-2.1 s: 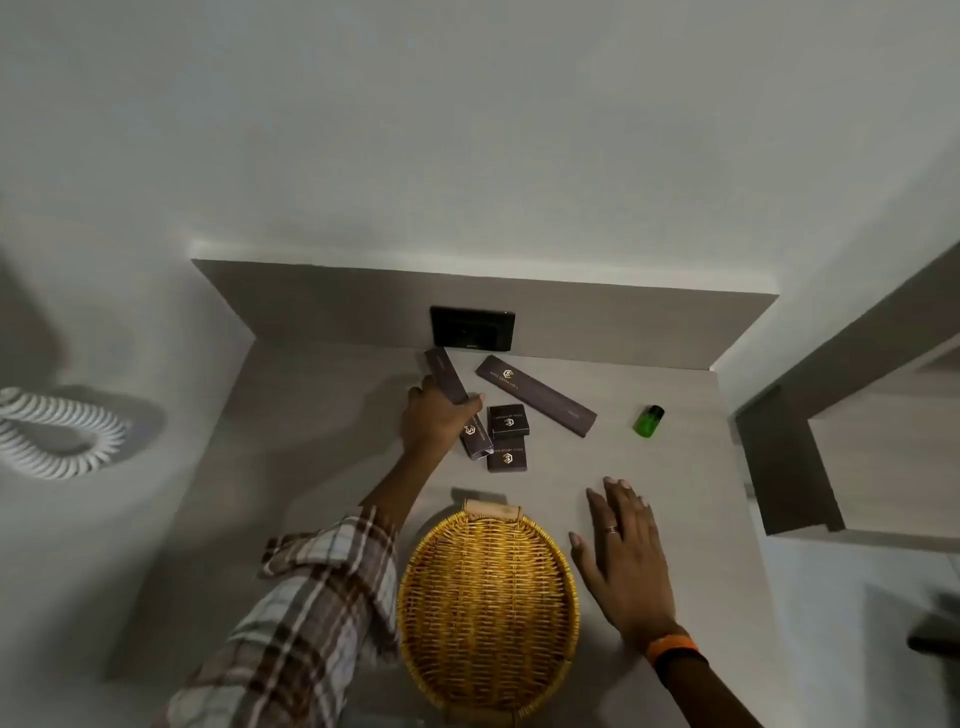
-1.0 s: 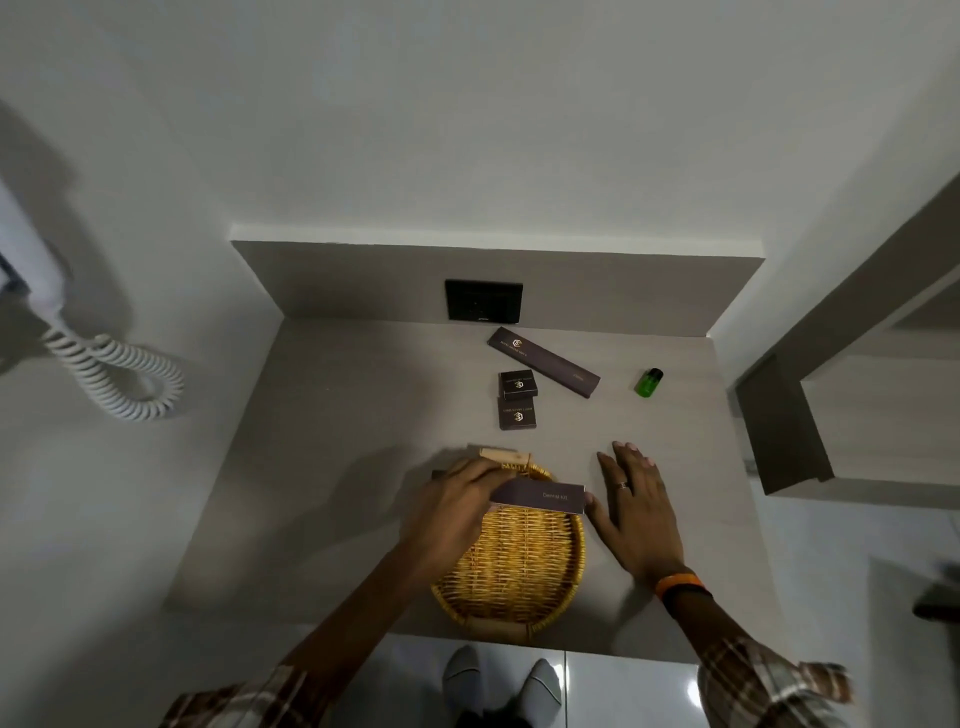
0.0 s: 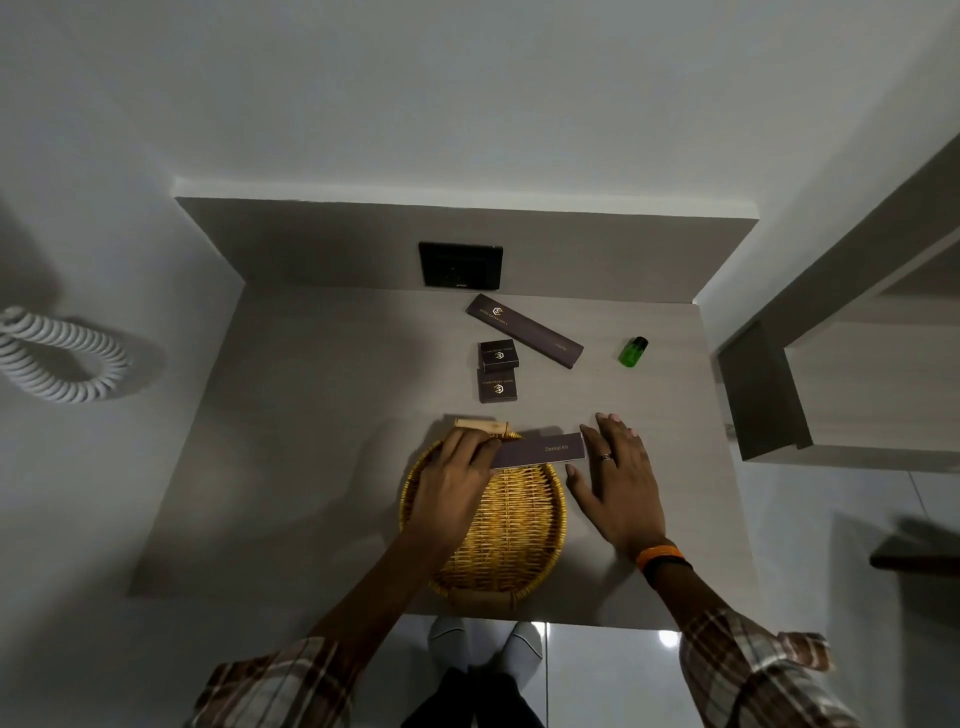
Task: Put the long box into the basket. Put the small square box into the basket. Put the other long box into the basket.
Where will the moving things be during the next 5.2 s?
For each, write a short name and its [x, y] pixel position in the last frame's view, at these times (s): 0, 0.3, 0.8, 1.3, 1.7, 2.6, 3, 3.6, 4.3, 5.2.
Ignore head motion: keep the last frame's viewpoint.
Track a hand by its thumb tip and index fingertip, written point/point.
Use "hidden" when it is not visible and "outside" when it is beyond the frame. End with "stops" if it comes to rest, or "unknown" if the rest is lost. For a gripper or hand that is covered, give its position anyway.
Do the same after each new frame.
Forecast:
small square dark box: [498, 354] [498, 354] [499, 352] [478, 354] [456, 513] [445, 506] stops
small square dark box: [497, 386] [497, 386] [497, 386] [497, 386] [497, 386] [497, 386] [499, 385] [495, 506] [487, 499] [487, 499]
left hand: [490, 488]/[492, 441] [495, 475]/[488, 436] [498, 369]/[496, 330] [483, 378]/[484, 332] [463, 542]/[467, 490] [480, 392]/[478, 363] [500, 402]/[501, 361] [501, 534]/[493, 479] [492, 471]/[472, 425] [514, 339]/[525, 307]

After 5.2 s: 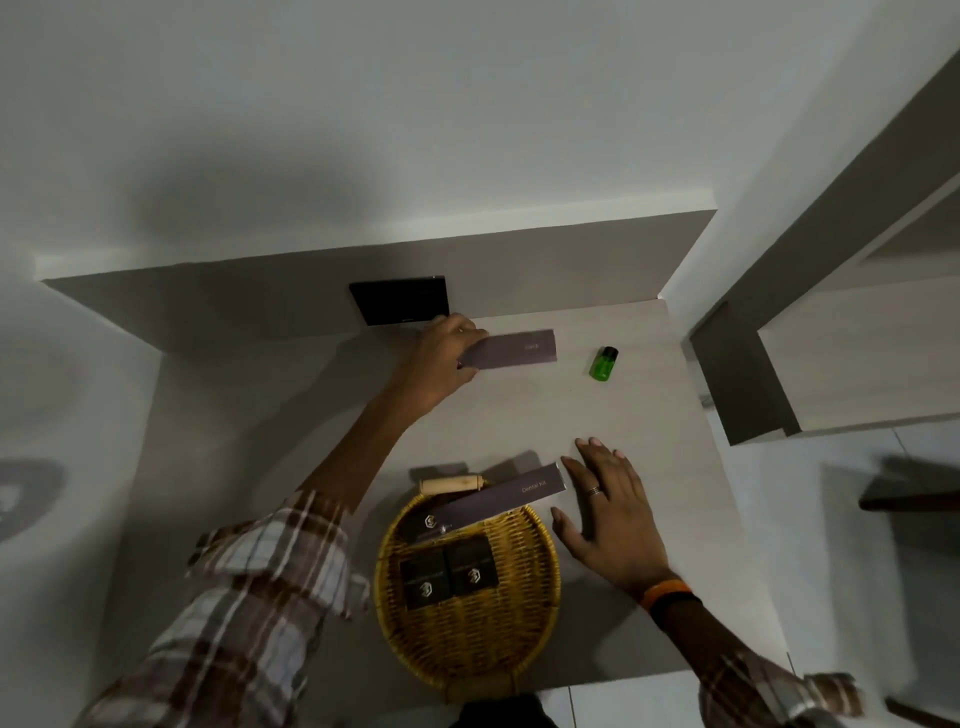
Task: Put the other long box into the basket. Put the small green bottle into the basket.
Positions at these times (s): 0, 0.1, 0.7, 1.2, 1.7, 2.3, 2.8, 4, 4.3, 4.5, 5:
long wide purple-brown box: [492, 351] [487, 374] [521, 609] [509, 616] stops
small green bottle: [603, 363] [603, 363] [603, 363] [603, 363] [603, 363] [603, 363] [605, 353] [520, 559] [521, 563] [514, 565] [514, 565]
left hand: [473, 376]/[479, 338] [471, 408]/[470, 360] [520, 645]/[510, 580] [512, 642]/[502, 574] [386, 562]/[362, 519] [379, 509]/[355, 463] stops
right hand: [555, 509]/[569, 456] [555, 510]/[569, 457] [557, 510]/[571, 460] [556, 511]/[571, 461] [556, 512]/[570, 459] [555, 493]/[577, 440] [589, 365]/[601, 347] [511, 562]/[517, 565] [513, 573]/[525, 572] [512, 536]/[505, 510] [519, 522]/[512, 491]

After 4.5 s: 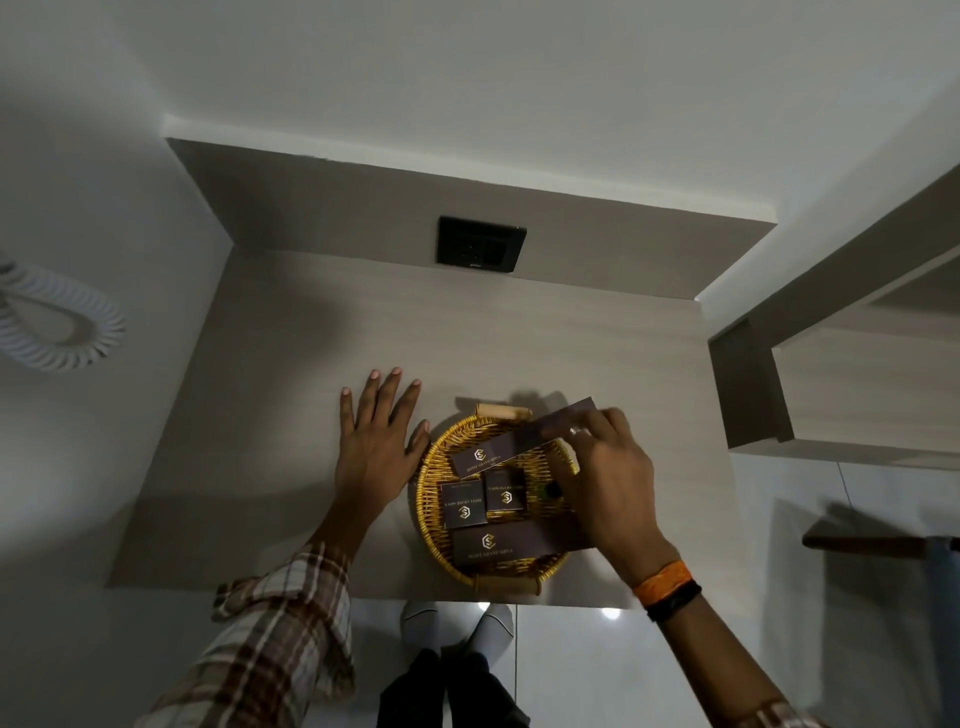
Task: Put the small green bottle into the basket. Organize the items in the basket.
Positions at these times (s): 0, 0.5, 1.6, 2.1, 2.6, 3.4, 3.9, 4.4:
long narrow purple-brown box: [523, 437] [520, 445] [523, 446] [523, 446] [523, 446] [520, 445] [455, 395] [457, 342]
small square dark box: [462, 503] [462, 503] [457, 493] [459, 493] [459, 493] [460, 496] [467, 466] [493, 395]
small square dark box: [504, 489] [504, 489] hidden [502, 490] [504, 488] [505, 490] [482, 427] [492, 358]
long wide purple-brown box: [530, 537] [530, 537] [530, 537] [530, 537] [530, 537] [534, 541] [535, 427] [536, 343]
small green bottle: [547, 489] [547, 489] [547, 489] hidden hidden [548, 487] [503, 385] [494, 316]
yellow wicker basket: [497, 500] [497, 500] [497, 500] [497, 500] [497, 500] [496, 502] [483, 439] [493, 372]
left hand: [424, 423]/[408, 381] [422, 423]/[408, 380] [419, 423]/[408, 381] [421, 422]/[407, 381] [421, 423]/[407, 380] [520, 416]/[521, 411] [435, 373]/[438, 397] [436, 328]/[449, 341]
right hand: [557, 461]/[556, 437] [558, 455]/[554, 429] [459, 523]/[461, 497] [516, 578]/[508, 534] [513, 562]/[512, 513] [510, 558]/[520, 551] [556, 438]/[545, 441] [567, 338]/[551, 344]

